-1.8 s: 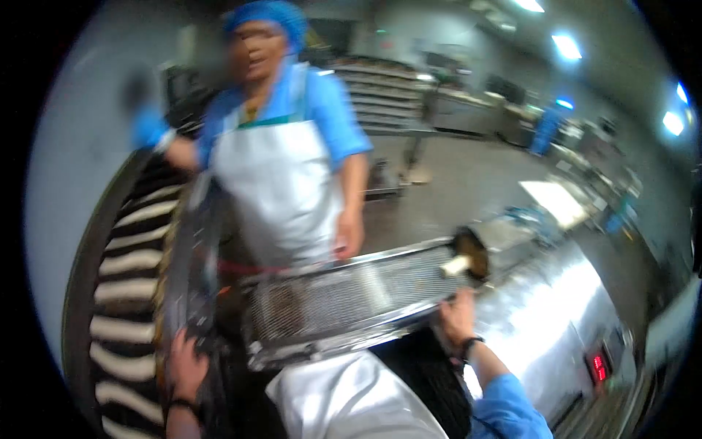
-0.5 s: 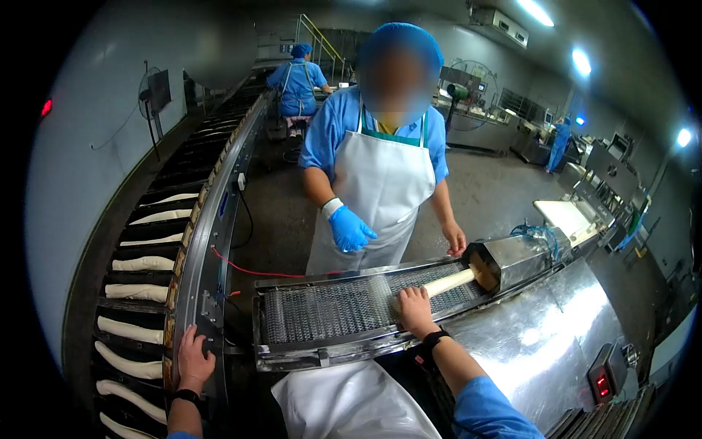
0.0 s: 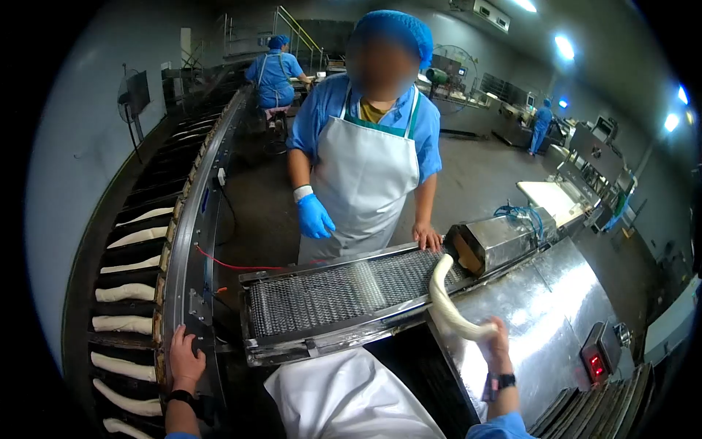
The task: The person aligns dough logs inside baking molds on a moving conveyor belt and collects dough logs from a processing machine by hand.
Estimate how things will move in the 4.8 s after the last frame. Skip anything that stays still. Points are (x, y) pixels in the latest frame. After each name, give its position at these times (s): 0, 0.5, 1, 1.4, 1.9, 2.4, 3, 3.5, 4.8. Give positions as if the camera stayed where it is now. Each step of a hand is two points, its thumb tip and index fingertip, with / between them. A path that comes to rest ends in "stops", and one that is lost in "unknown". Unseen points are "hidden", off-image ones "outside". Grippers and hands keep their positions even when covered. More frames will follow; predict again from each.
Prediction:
long pale dough log: (448, 307) (532, 354) (470, 308) (332, 214) (133, 227) (133, 227) (133, 227) (133, 227) (117, 373)
long pale dough log: hidden hidden hidden hidden hidden hidden (442, 238) (442, 238) (409, 254)
black rectangular baking mold: hidden hidden hidden (133, 249) (133, 249) (133, 249) (133, 249) (133, 249) (123, 381)
left hand: (197, 354)/(192, 340) (196, 352)/(191, 338) (198, 348)/(193, 333) (203, 341)/(198, 327) (203, 305)/(199, 292) (203, 303)/(199, 290) (202, 307)/(198, 293) (196, 328)/(189, 312) (162, 360)/(127, 361)
right hand: (491, 325)/(489, 319) (519, 347)/(538, 344) (467, 335)/(469, 325) (362, 227)/(337, 227) (326, 233)/(316, 222) (418, 272)/(413, 269) (416, 280)/(409, 278) (420, 293)/(415, 288) (386, 278)/(375, 261)

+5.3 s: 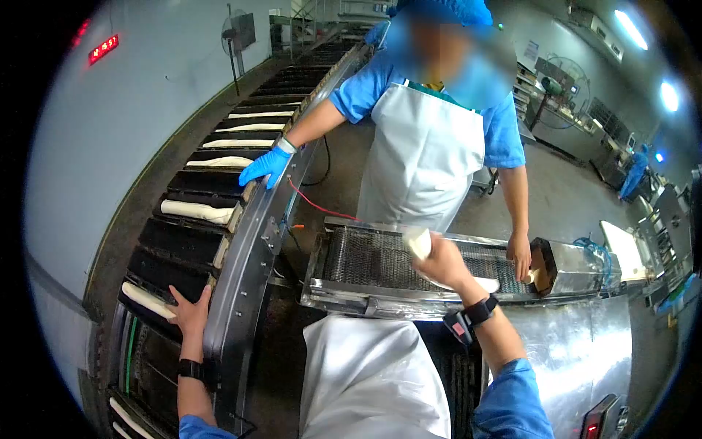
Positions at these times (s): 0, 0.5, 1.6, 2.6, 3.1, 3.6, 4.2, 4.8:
long pale dough log: (150, 302) (154, 287) (156, 285) (128, 322) (126, 351) (126, 351) (126, 351) hidden
long pale dough log: (428, 258) (179, 253) (179, 253) (179, 253) (121, 334) (117, 308) (142, 281) (148, 289)
long pale dough log: hidden hidden hidden hidden (515, 281) (200, 256) (233, 183) (233, 183)
black rectangular baking mold: (156, 305) (161, 292) (162, 291) (137, 330) (134, 372) (130, 361) (121, 329) hidden
left hand: (205, 289)/(168, 286) (211, 272)/(172, 267) (216, 269)/(194, 265) (178, 323)/(150, 308) (146, 322)/(141, 336) (130, 308)/(124, 316) (139, 288)/(133, 290) (285, 194)/(289, 178)
right hand: (417, 261)/(421, 244) (310, 264)/(304, 167) (499, 303)/(511, 289) (524, 273)/(525, 267) (517, 286)/(520, 276) (353, 301)/(291, 228) (457, 229)/(450, 211) (477, 281)/(502, 257)

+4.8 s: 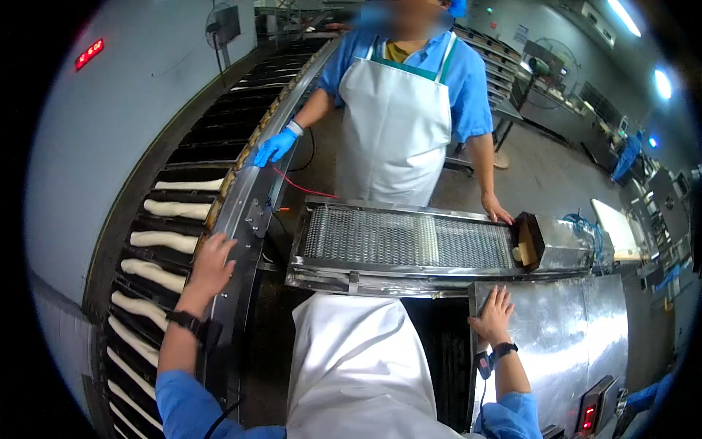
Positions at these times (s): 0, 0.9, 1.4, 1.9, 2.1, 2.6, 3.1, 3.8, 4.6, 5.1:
left hand: (226, 264)/(227, 243) (243, 253)/(243, 240) (243, 252)/(243, 238) stops

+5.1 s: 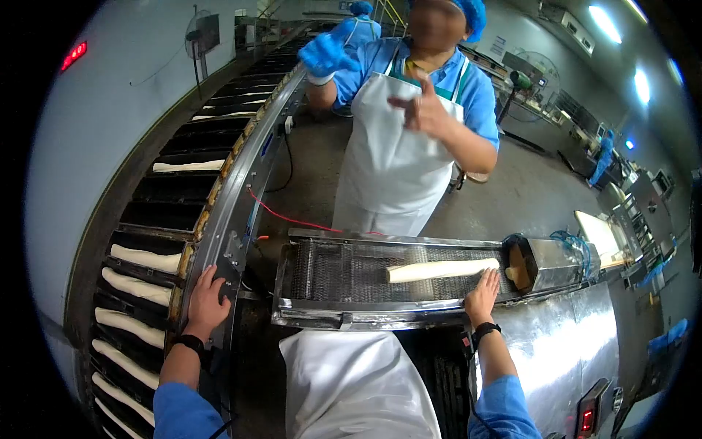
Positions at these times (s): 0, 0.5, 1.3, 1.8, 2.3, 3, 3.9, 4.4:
long pale dough log: (442, 269) (419, 269) (359, 246) (146, 256) stops
long pale dough log: hidden hidden hidden hidden hidden (505, 269) (454, 226) (137, 281)
black baking mold with dough log: (146, 257) (146, 257) (146, 257) (146, 257) (146, 257) (130, 327) (129, 321) (130, 316)
left hand: (223, 299)/(220, 282) (224, 299)/(221, 282) (227, 295)/(223, 276) (226, 295)/(223, 276) (220, 302)/(215, 283) (154, 315)/(135, 319) (164, 302)/(140, 311) (166, 293)/(144, 304)
right hand: (476, 292)/(490, 268) (457, 283)/(461, 259) (331, 245)/(338, 234) (237, 227)/(234, 175) (439, 301)/(441, 287) (485, 289)/(491, 267) (471, 227)/(463, 209) (377, 284)/(362, 223)

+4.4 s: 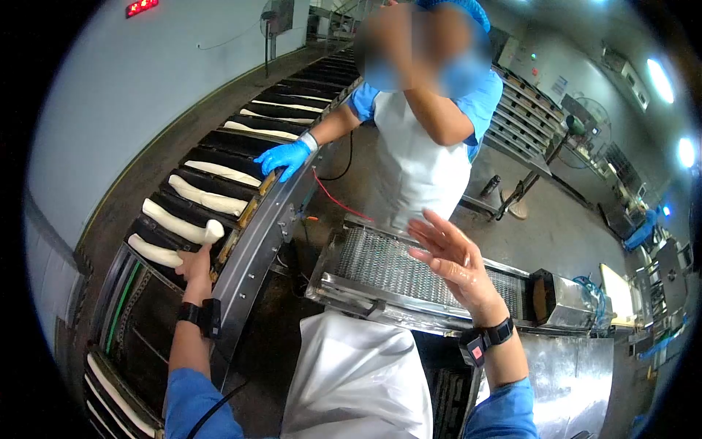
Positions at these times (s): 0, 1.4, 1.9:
long pale dough log: (181, 225) (152, 266) (144, 292)
long pale dough log: hidden (509, 303) (500, 281)
black baking mold with dough log: (162, 256) (141, 303) (130, 326)
left hand: (208, 244)/(180, 249) (176, 268)/(148, 257) (152, 283)/(144, 292)
right hand: (432, 264)/(427, 215) (511, 306)/(514, 301) (524, 266)/(524, 251)

